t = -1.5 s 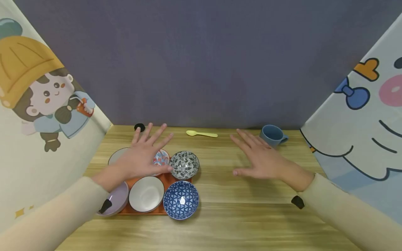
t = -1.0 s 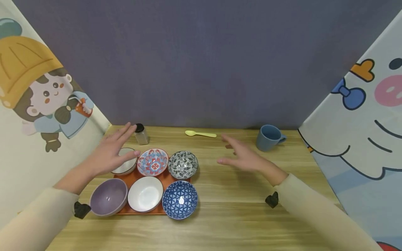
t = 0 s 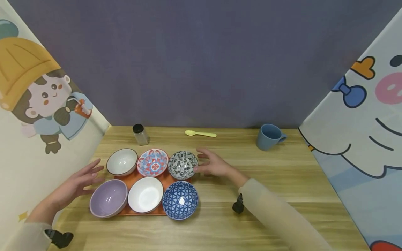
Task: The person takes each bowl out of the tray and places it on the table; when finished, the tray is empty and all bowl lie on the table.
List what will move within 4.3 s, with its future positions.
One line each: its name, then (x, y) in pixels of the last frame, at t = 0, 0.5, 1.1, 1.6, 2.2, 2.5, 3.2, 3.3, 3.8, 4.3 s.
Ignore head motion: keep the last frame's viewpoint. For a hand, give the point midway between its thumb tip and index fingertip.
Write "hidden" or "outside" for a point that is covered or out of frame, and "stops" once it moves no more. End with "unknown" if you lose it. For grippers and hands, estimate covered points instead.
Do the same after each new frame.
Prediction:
black and white leaf-patterned bowl: (183, 165) (183, 165) (183, 165) (183, 164) (183, 163) (185, 159) (199, 153) (202, 152) (226, 152) (252, 154)
left hand: (96, 167) (100, 169) (103, 172) (103, 173) (104, 173) (105, 174) (107, 170) (107, 169) (108, 169) (111, 172)
right hand: (197, 160) (194, 163) (192, 164) (193, 164) (195, 160) (198, 157) (212, 152) (215, 151) (242, 151) (269, 155)

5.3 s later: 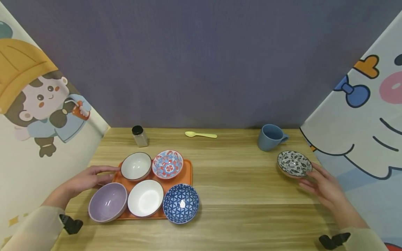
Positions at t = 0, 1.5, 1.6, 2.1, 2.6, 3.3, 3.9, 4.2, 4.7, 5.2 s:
right hand: (313, 168) (318, 173) (319, 174) (332, 170) (298, 143) (205, 150) (183, 158) (179, 161) stops

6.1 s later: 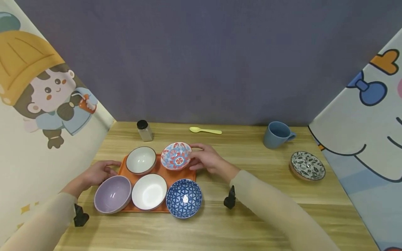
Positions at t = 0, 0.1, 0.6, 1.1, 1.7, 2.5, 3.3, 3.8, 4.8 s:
red and blue floral bowl: (177, 156) (178, 154) (196, 146) (225, 148) (254, 156) (267, 161) stops
right hand: (190, 152) (192, 150) (211, 143) (241, 146) (272, 155) (285, 163) (287, 167) (290, 170) (224, 147)

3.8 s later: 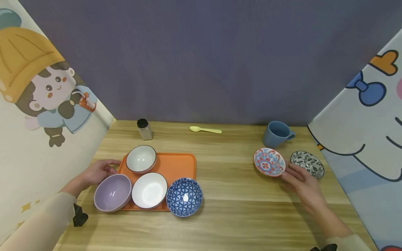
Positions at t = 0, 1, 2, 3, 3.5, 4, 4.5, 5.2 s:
off-white bowl with dark rim: (141, 159) (141, 159) (141, 159) (142, 159) (143, 160) (149, 160) (157, 156) (196, 147)
left hand: (114, 171) (115, 171) (119, 165) stops
right hand: (290, 169) (224, 146) (159, 152) (152, 154) (154, 155) (160, 154) (169, 149) (210, 143)

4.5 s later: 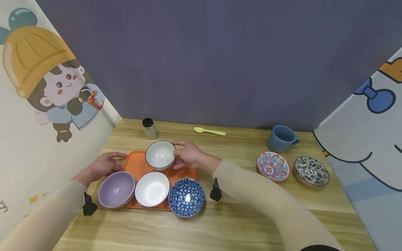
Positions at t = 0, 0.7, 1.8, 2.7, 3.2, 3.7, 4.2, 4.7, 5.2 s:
off-white bowl with dark rim: (161, 155) (200, 147) (230, 163) (233, 162) stops
right hand: (173, 149) (213, 145) (244, 164) (249, 166) (247, 166) (250, 171) (225, 181) (206, 189) (198, 192)

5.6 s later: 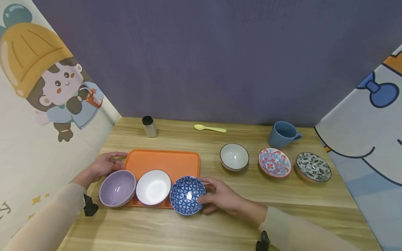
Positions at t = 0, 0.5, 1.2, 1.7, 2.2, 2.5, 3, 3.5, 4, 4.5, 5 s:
blue geometric-patterned bowl: (188, 195) (187, 195) (189, 192) (200, 183) (231, 175) (253, 174) (291, 181) (321, 196) (327, 205) stops
right hand: (199, 191) (201, 191) (203, 187) (215, 180) (248, 173) (271, 173) (315, 185) (346, 202) (353, 214) (355, 212) (356, 213)

